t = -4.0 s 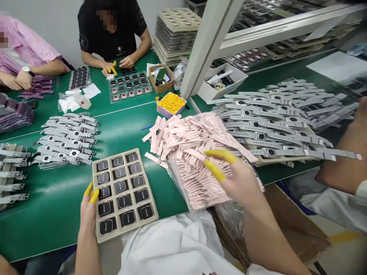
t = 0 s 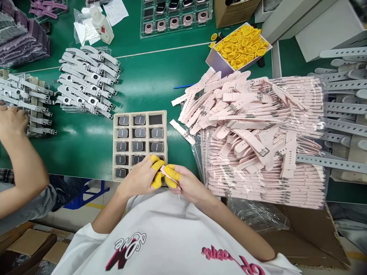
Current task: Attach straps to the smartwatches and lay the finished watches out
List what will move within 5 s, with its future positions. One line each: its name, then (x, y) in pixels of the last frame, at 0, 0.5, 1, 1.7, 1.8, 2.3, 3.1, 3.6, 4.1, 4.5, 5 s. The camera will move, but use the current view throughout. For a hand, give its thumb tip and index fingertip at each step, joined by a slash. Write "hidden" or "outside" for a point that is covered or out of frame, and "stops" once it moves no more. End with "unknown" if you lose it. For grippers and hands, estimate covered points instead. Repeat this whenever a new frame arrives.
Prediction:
pink smartwatch: (160, 168) (161, 168) (160, 167) (118, 146) (135, 151) (163, 164) (162, 169) (155, 166) (144, 124) (155, 117) (156, 118)
pink strap with holes: (168, 174) (169, 175) (167, 174) (146, 164) (155, 170) (164, 181) hidden hidden hidden hidden (138, 111)
pink buckle strap: hidden hidden hidden (171, 178) (174, 172) (169, 171) (168, 172) (168, 171) (166, 132) (172, 123) (171, 124)
pink strap with holes: hidden hidden hidden hidden hidden hidden hidden hidden hidden (178, 136) (173, 145)
left hand: (160, 175)/(166, 167) (160, 175)/(167, 167) (156, 174)/(166, 163) (124, 148)/(121, 146) (141, 153)/(141, 147) (159, 169)/(173, 159) (160, 176)/(169, 164) (151, 172)/(160, 154) (130, 123)/(139, 126) (144, 112)/(149, 115) (136, 125)/(139, 119)
right hand: (162, 171)/(166, 176) (165, 168)/(166, 177) (163, 170)/(163, 176) (168, 180)/(179, 188) (173, 173)/(176, 181) (168, 169)/(169, 176) (162, 170)/(168, 175) (160, 174)/(164, 176) (174, 148)/(176, 136) (176, 146)/(178, 145) (177, 149)/(175, 151)

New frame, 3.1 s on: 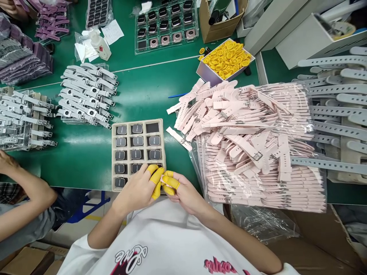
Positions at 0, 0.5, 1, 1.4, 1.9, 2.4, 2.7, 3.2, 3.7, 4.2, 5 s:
pink smartwatch: (159, 177) (152, 175) (141, 133) (152, 126) stops
pink smartwatch: (136, 128) (136, 128) (135, 129) (134, 130) (133, 131) (156, 159) (159, 171) (161, 170) (159, 168) (118, 153) (164, 170)
pink buckle strap: (165, 180) (165, 179) (160, 141) (167, 131) stops
pink strap with holes: hidden hidden hidden (175, 143) (170, 152) (167, 174) (162, 178) (167, 175) (167, 176) (146, 163) (164, 186)
left hand: (158, 184)/(166, 171) (149, 180)/(158, 163) (127, 133)/(137, 135) (141, 122)/(147, 123) (134, 134)/(137, 128) (155, 163)/(160, 156) (155, 173)/(169, 165) (159, 176)/(170, 164) (157, 175)/(166, 163) (130, 156)/(129, 154) (159, 174)/(174, 164)
right hand: (160, 178)/(166, 183) (158, 182)/(162, 184) (172, 155)/(173, 144) (174, 153)/(176, 152) (175, 156)/(173, 158) (167, 175)/(166, 180) (162, 179)/(163, 184) (166, 174)/(168, 181) (165, 173)/(165, 179) (168, 176)/(170, 185) (167, 175)/(168, 183)

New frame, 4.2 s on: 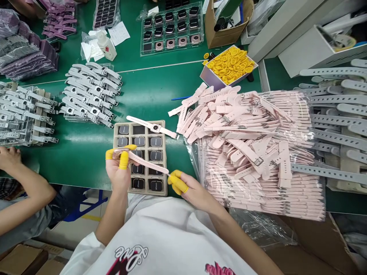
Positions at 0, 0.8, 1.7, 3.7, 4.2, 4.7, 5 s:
pink smartwatch: (120, 152) (165, 170) (165, 173) (138, 129) stops
pink smartwatch: (123, 131) (123, 131) (123, 131) (124, 144) (162, 171) stops
pink strap with holes: (148, 163) (165, 186) hidden (122, 122) stops
pink buckle strap: (171, 178) (169, 177) (166, 176) (151, 134) stops
left hand: (132, 155)/(131, 153) (160, 175)/(175, 165) (154, 180)/(169, 167) (127, 146)/(126, 143) (155, 177)/(171, 167) (160, 175)/(172, 165) (161, 174)/(173, 164)

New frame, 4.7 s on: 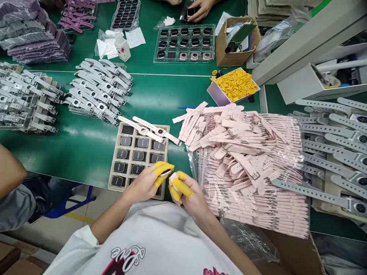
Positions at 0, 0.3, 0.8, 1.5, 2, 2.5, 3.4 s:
pink smartwatch: (166, 173) (167, 173) (167, 173) (165, 177) (154, 167) (167, 173) (170, 173)
pink strap with holes: (173, 180) (171, 180) (173, 178) (171, 183) (165, 180) (165, 188) (170, 191)
left hand: (163, 177)/(176, 169) (164, 177)/(178, 168) (165, 180)/(177, 168) (164, 184)/(172, 177) (155, 169)/(154, 167) (161, 177)/(178, 167) (164, 178)/(178, 167)
right hand: (173, 178)/(172, 185) (170, 179)/(169, 186) (173, 177)/(174, 186) (170, 177)/(170, 187) (168, 181)/(164, 191) (168, 182)/(167, 188) (172, 176)/(172, 186)

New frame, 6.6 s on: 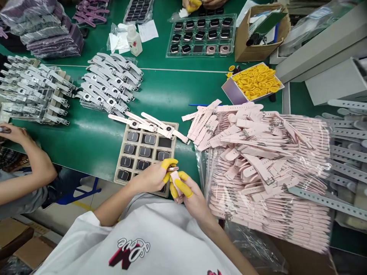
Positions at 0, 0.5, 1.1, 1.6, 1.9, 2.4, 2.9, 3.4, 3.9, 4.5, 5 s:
pink smartwatch: (173, 168) (174, 170) (171, 171) (144, 147) (170, 167) (179, 170) (178, 172) (175, 175) (168, 170) (164, 140) (165, 141)
pink strap with holes: (175, 180) (178, 178) (176, 176) (160, 167) (172, 182) (177, 187) (171, 187) (165, 187) (160, 187) (154, 151) (150, 131)
pink buckle strap: hidden hidden hidden hidden (178, 178) (180, 176) (181, 177) (178, 178) (177, 178) (177, 146) (180, 149)
left hand: (168, 173)/(177, 166) (168, 174)/(180, 168) (168, 176)/(180, 169) (152, 154)/(152, 153) (167, 169)/(176, 161) (172, 175)/(188, 166) (174, 180)/(188, 170) (173, 182)/(184, 172) (159, 175)/(174, 161) (152, 131)/(152, 133) (147, 142)/(147, 138)
right hand: (176, 179)/(177, 188) (177, 176)/(177, 182) (177, 174)/(176, 182) (169, 181)/(169, 189) (178, 178)/(177, 185) (183, 176)/(180, 182) (182, 176)/(181, 183) (179, 177)/(179, 184) (172, 179)/(175, 182) (187, 154)/(184, 152) (248, 152)/(257, 145)

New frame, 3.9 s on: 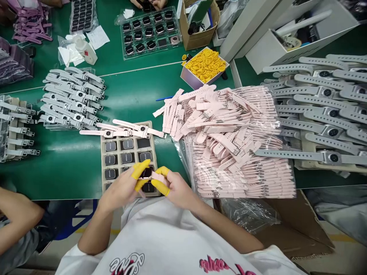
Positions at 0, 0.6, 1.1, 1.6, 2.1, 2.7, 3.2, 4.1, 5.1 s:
pink smartwatch: (146, 173) (141, 143) stops
pink smartwatch: (127, 144) (127, 144) (126, 145) (129, 159) (151, 172) (152, 172) (149, 175) (139, 166) (154, 176)
pink strap with holes: (141, 193) (130, 158) (125, 139) stops
pink buckle strap: (159, 177) (155, 145) (156, 148) stops
pink strap with holes: hidden hidden (217, 138) (230, 169) (155, 179) (157, 178) (155, 179) (148, 185) hidden
left hand: (141, 180)/(150, 162) (127, 138)/(128, 140) (126, 150)/(125, 146) (131, 163)/(133, 157) (147, 178)/(158, 166) (151, 178)/(160, 167) (147, 182)/(157, 169) (141, 170)/(144, 158) (152, 181)/(159, 167)
right hand: (152, 180)/(157, 183) (164, 151)/(162, 149) (209, 134)/(214, 126) (217, 166)/(213, 165) (153, 178)/(156, 185) (153, 174)/(158, 182) (152, 178)/(154, 185) (156, 176)/(157, 182) (152, 174)/(157, 180)

